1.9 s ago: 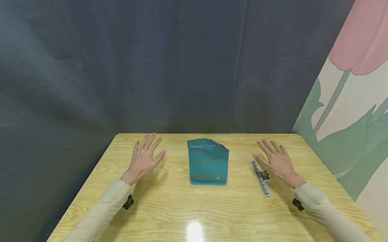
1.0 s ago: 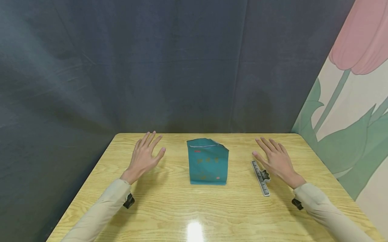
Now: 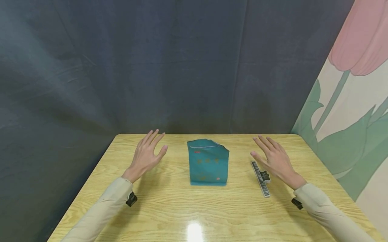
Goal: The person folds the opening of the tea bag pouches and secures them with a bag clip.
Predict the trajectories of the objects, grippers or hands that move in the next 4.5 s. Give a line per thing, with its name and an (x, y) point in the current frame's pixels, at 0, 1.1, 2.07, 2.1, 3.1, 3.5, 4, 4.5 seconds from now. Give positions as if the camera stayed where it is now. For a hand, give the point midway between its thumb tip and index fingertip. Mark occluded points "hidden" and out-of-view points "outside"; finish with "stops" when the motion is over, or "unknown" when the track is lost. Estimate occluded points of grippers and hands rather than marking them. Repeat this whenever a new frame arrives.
left hand: (170, 140) (173, 137) (177, 135) (177, 135) (181, 134) (185, 134) (190, 134) (196, 135)
right hand: (257, 146) (253, 146) (249, 146) (249, 146) (242, 147) (241, 147) (238, 147) (235, 147)

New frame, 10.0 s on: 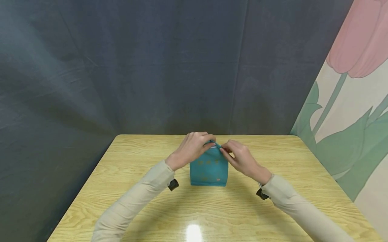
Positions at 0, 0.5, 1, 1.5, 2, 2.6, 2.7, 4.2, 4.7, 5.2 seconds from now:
left hand: (220, 145) (220, 144) (219, 145) (221, 147) (221, 147) (220, 147) (221, 147) (219, 149) (216, 146) (212, 146)

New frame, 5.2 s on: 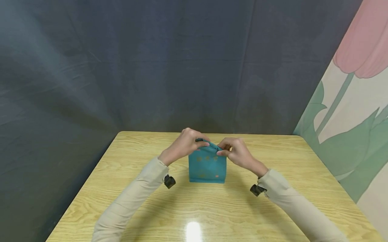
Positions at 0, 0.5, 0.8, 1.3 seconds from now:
right hand: (221, 153) (221, 153) (223, 153) (229, 155)

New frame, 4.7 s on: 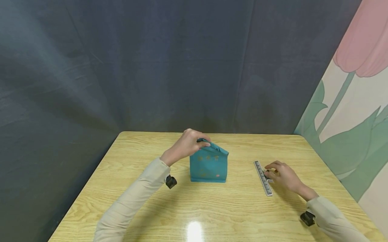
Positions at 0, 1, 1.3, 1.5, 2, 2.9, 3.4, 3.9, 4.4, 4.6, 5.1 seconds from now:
long black-and-white bag clip: (264, 178) (264, 177) (265, 177) (264, 177) (264, 177) (264, 177) (264, 175) (264, 172) (263, 169) (263, 167) (261, 164)
right hand: (269, 172) (269, 173) (270, 172) (269, 171) (269, 171) (268, 171) (268, 169) (269, 165) (267, 163) stops

